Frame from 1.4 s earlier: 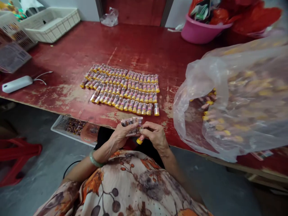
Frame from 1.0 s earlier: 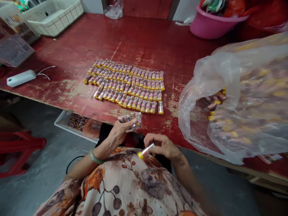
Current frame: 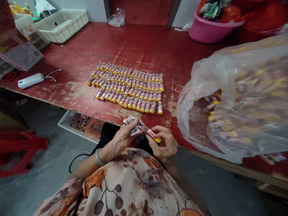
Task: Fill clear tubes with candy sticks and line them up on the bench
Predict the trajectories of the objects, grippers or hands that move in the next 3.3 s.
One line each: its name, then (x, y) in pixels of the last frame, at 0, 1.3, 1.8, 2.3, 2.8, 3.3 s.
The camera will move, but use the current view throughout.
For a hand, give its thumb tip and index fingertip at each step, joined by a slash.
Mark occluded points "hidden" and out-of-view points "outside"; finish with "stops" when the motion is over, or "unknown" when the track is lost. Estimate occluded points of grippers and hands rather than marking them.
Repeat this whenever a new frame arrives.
clear candy tube with yellow cap: (152, 134) (146, 135) (145, 132) (142, 126) stops
left hand: (140, 119)/(136, 120) (137, 120)/(136, 122) (141, 125)/(139, 124) (142, 129)/(142, 127) (145, 132)/(143, 129) (144, 132)/(143, 129)
right hand: (149, 137)/(155, 136) (144, 136)/(147, 135) (141, 134)/(146, 134) (149, 135)/(147, 129) (148, 133)/(146, 133) (147, 134)/(144, 132)

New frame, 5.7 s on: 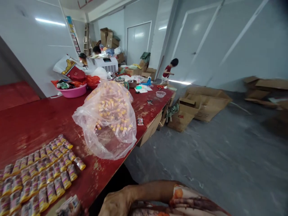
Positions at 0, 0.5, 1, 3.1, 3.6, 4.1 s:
clear candy tube with yellow cap: hidden (104, 197) (104, 195) hidden (105, 191) (96, 203)
bunch of printed label sleeves: hidden hidden (81, 207) hidden hidden (68, 209)

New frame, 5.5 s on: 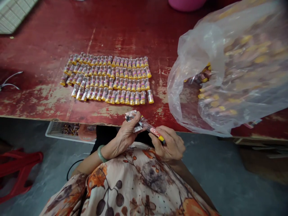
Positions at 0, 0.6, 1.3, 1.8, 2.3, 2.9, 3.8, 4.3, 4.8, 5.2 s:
clear candy tube with yellow cap: (154, 132) (145, 129) (121, 132) (103, 126) (113, 127) (118, 127) (112, 125) (87, 108) (64, 92) (64, 92)
bunch of printed label sleeves: (134, 118) (124, 119) (93, 136) (75, 148) (88, 135) (99, 131) (94, 132) (86, 122) (79, 114) (116, 114)
left hand: (142, 113)/(139, 118) (133, 118)/(131, 120) (101, 147)/(108, 126) (88, 148)/(91, 138) (95, 135)/(100, 128) (108, 130)/(111, 125) (102, 130)/(106, 126) unknown
right hand: (151, 134)/(156, 131) (140, 131)/(143, 128) unknown

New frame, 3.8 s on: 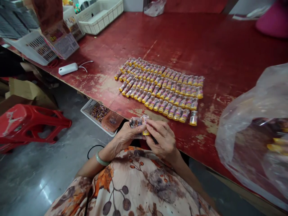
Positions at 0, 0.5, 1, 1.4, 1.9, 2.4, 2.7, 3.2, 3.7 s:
clear candy tube with yellow cap: (146, 125) (130, 101) (117, 82) stops
bunch of printed label sleeves: (136, 123) (131, 112) (127, 103) (162, 117) (168, 123) (161, 121) (158, 121) (158, 124) (143, 120)
clear candy tube with yellow cap: hidden hidden hidden outside (182, 143) (186, 141) (185, 144) (178, 144) (157, 133)
right hand: (150, 134)/(147, 126) (186, 148)/(185, 144) (278, 108)/(280, 106) (276, 129)/(275, 124) (177, 133)/(178, 135) (191, 139)/(188, 135) (186, 148)/(190, 144) (174, 145)/(182, 143) (153, 136)/(158, 130)

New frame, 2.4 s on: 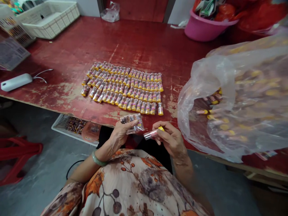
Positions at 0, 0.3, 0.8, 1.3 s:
bunch of printed label sleeves: (131, 121) (129, 122) (129, 125) (115, 125)
clear candy tube with yellow cap: (153, 133) (152, 137) (148, 138) (128, 134)
left hand: (139, 121)/(136, 119) (138, 120)/(134, 119) (138, 122)/(134, 123) (122, 125)/(123, 122)
right hand: (156, 131)/(154, 127) (153, 140)/(155, 135) (146, 140)/(149, 137) (126, 138)/(127, 132)

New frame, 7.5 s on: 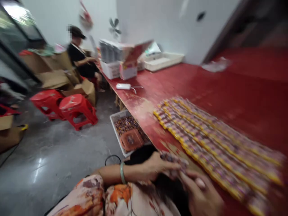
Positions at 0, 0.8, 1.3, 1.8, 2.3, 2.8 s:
bunch of printed label sleeves: (173, 160) (202, 168) (201, 170) (203, 177) (209, 184) (207, 182)
clear candy tube with yellow cap: hidden (225, 204) (228, 204) (222, 215) (228, 196) (226, 194)
left hand: (184, 168)/(185, 164) (216, 176)/(206, 168) (223, 188)/(205, 169) (224, 197)/(209, 184) (236, 208)/(221, 195) (234, 206)/(220, 198)

